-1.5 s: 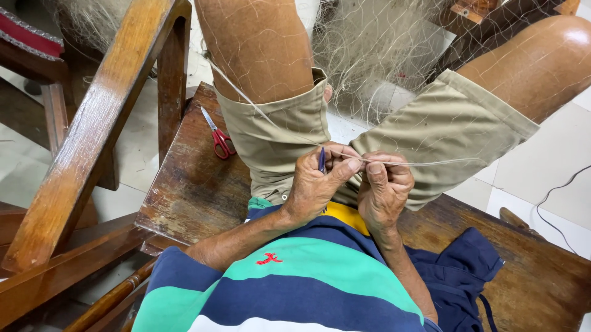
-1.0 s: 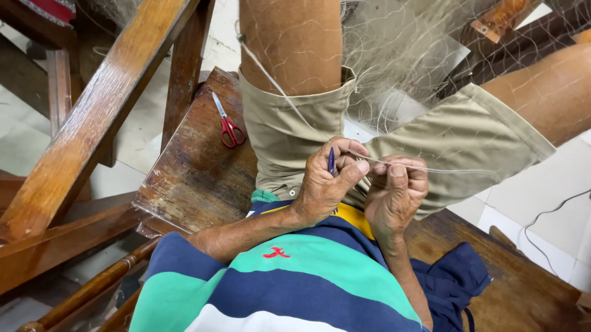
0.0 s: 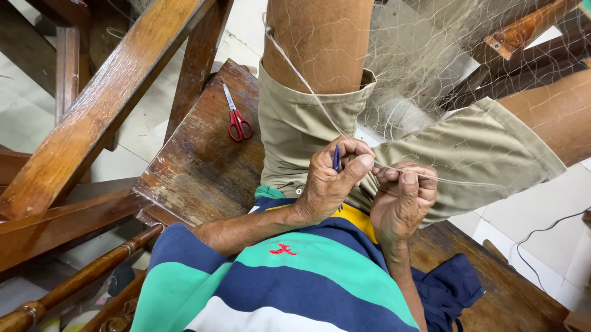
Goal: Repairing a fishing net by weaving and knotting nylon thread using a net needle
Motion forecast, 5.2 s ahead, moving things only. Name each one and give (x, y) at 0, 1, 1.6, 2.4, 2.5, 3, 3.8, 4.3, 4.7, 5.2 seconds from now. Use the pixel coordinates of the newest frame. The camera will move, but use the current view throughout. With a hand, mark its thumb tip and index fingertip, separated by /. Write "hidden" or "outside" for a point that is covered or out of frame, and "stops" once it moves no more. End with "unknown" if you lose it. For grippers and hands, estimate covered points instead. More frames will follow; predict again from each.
blue net needle: (336, 160) (331, 158) (333, 157) (332, 150) (333, 150) (336, 150) (339, 162) (347, 163) (340, 153) (351, 162)
left hand: (371, 156)/(372, 153) (366, 153)/(370, 150) (369, 153)/(370, 150) (375, 151)/(367, 146) (375, 152)/(367, 147) (379, 149)/(372, 145) (376, 158)/(380, 154) (375, 162)/(379, 160) (377, 152)/(378, 151) (381, 155)/(389, 150)
right hand: (410, 173)/(407, 173) (409, 174)/(407, 173) (412, 175)/(408, 174) (405, 183)/(401, 182) (405, 184)/(400, 183) (393, 189)/(390, 186) (402, 183)/(397, 182) (414, 176)/(411, 173) (411, 172)/(410, 171) (413, 172)/(405, 168)

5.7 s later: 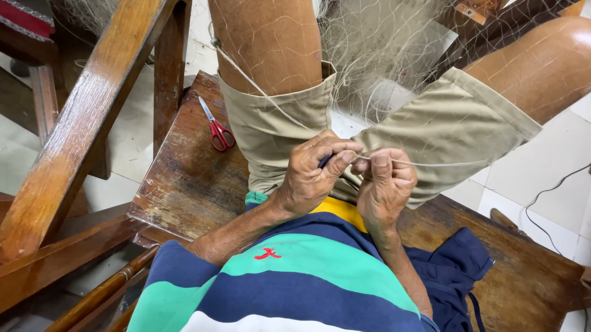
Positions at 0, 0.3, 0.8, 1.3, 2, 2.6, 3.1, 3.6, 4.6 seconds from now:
blue net needle: (324, 161) (321, 151) (330, 158) (332, 162) (333, 164) (333, 161) (336, 166) (327, 163) (339, 169)
left hand: (355, 151)/(360, 146) (351, 144)/(359, 138) (360, 148)/(367, 145) (364, 153)/(370, 152) (361, 156)/(371, 135) (357, 158)/(370, 135) (362, 165)/(373, 137) (346, 164)/(357, 128) (354, 168)/(366, 134)
right hand: (381, 153)/(371, 158) (373, 156)/(370, 158) (375, 152)/(375, 151) (378, 157)/(371, 156) (375, 153)/(376, 149) (370, 153)/(371, 150) (369, 154)/(370, 153) (382, 154)/(377, 157) (365, 158)/(365, 155)

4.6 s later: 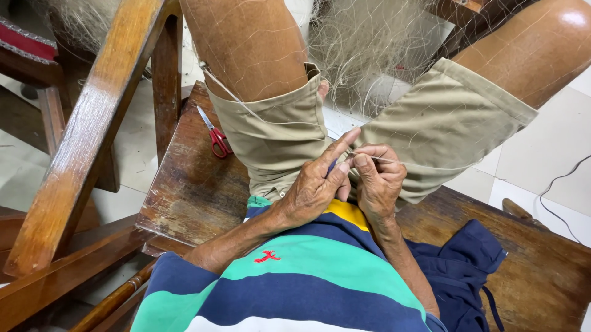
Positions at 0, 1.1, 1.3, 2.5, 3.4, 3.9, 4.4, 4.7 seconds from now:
blue net needle: (331, 168) (340, 170) (324, 168) (314, 153) (302, 99) (330, 137) (347, 173) (364, 194)
nylon fishing net: (374, 57) (376, 56) (380, 54) (391, 50) (396, 53) (394, 52) (399, 51) (393, 51)
white nylon cord: (354, 153) (357, 151) (358, 146) (368, 146) (373, 158) (385, 162) (387, 160) (379, 157)
left hand: (345, 166)/(356, 131) (353, 170)/(364, 131) (341, 168)/(343, 128) (333, 155)/(335, 131) (368, 134)/(361, 143) (376, 167)/(379, 155) (381, 197)/(380, 180) (397, 182)/(381, 163)
right hand: (358, 155)/(359, 152) (366, 151)/(365, 151) (374, 148)/(371, 148) (384, 146)/(382, 145) (379, 160)/(379, 158) (371, 161)/(373, 160) (366, 170)/(367, 152) (363, 167)/(370, 156)

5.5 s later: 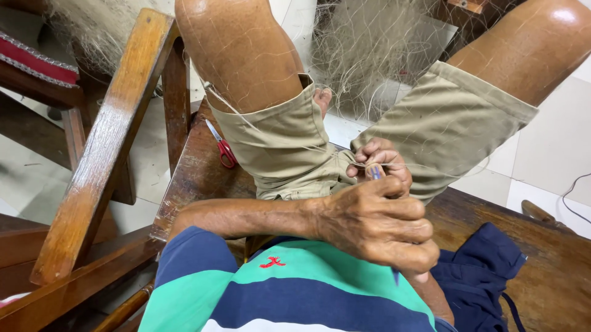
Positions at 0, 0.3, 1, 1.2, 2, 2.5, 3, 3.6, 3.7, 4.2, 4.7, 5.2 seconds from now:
blue net needle: (384, 221) (419, 236) (447, 312) (441, 311) (355, 233) (324, 193) (324, 171) (344, 178) (342, 175) hidden hidden hidden
white nylon cord: (358, 163) (355, 169) (350, 171) (350, 171) (354, 160) (357, 153) (360, 157) (363, 158) stops
left hand: (432, 276)/(425, 251) (461, 289)/(461, 261) outside/(501, 318) outside/(485, 315) (356, 243)/(373, 239) (347, 193)/(354, 191) (340, 173)/(342, 169) (342, 176)/(352, 174) (340, 178)/(350, 175) (374, 247)/(374, 251) (364, 232)/(371, 229) (374, 293)/(387, 285)
right hand: (372, 169)/(370, 166) (371, 167)/(370, 168) (364, 173)/(363, 171) (365, 172)/(365, 169) (370, 158)/(369, 156) (366, 153)/(366, 152) (367, 157)/(366, 156) (366, 158)/(368, 157) (365, 159)/(366, 158) (372, 153)/(369, 152) stops

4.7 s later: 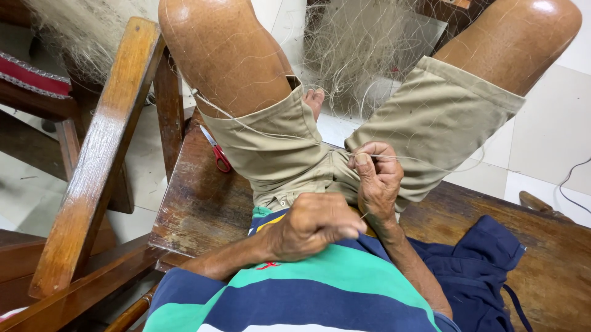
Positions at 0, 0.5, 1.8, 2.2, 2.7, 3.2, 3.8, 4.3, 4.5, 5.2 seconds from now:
blue net needle: hidden hidden hidden hidden hidden (425, 225) (423, 233) (452, 225) (434, 190) (381, 118)
nylon fishing net: (364, 55) (364, 56) (359, 57) (347, 59) (347, 59) (347, 59) (346, 62) (340, 60) (332, 58) (319, 57)
white nylon cord: (355, 154) (355, 153) (351, 156) (333, 141) (333, 141) (333, 141) (350, 138) (346, 138) (335, 136) (326, 145)
left hand: (356, 230)/(364, 226) (367, 289)/(381, 281) (402, 274)/(419, 271) (403, 274)/(419, 266) (407, 250)/(418, 237) (347, 202)/(342, 196) (345, 137)/(354, 140) (343, 139)/(347, 145) (333, 141)/(338, 145) (332, 152)/(335, 150)
right hand: (361, 153)/(360, 154) (361, 152)/(361, 154) (369, 182)/(360, 156) (428, 204)/(429, 191) (411, 242)/(437, 216) (431, 230)/(436, 222) (425, 240)/(424, 228) (448, 236)/(452, 218) (434, 179)/(429, 182) (347, 135)/(346, 140)

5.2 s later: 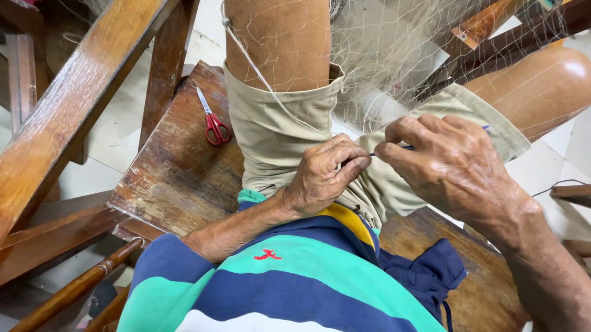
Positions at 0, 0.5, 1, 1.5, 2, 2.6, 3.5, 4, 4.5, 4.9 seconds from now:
blue net needle: (429, 140) (410, 150) (375, 171) (365, 175) (343, 260) (400, 203) (389, 211) (401, 202) (394, 204) (389, 207)
nylon fishing net: (395, 65) (398, 69) (397, 71) (402, 70) (403, 74) (404, 70) (415, 69) (409, 69) (405, 69) (402, 70)
white nylon cord: (364, 152) (366, 158) (367, 159) (370, 157) (372, 163) (372, 167) (378, 175) stops
left hand: (367, 161)/(368, 158) (369, 164)/(369, 162) (370, 164)/(370, 168) (379, 162)/(378, 169) (371, 163)/(370, 168) (373, 168)/(373, 166) (382, 177)/(380, 172) (380, 179)/(378, 176) (377, 173)/(375, 175) (378, 173)/(376, 176)
right hand: (390, 147)/(385, 152) (396, 148)/(389, 155) (382, 167)/(382, 159) (370, 173)/(364, 163) (334, 265)/(316, 261) (390, 198)/(392, 176) (373, 194)/(365, 194) (381, 188)/(377, 190) (378, 195)/(373, 204) (377, 199)/(374, 207)

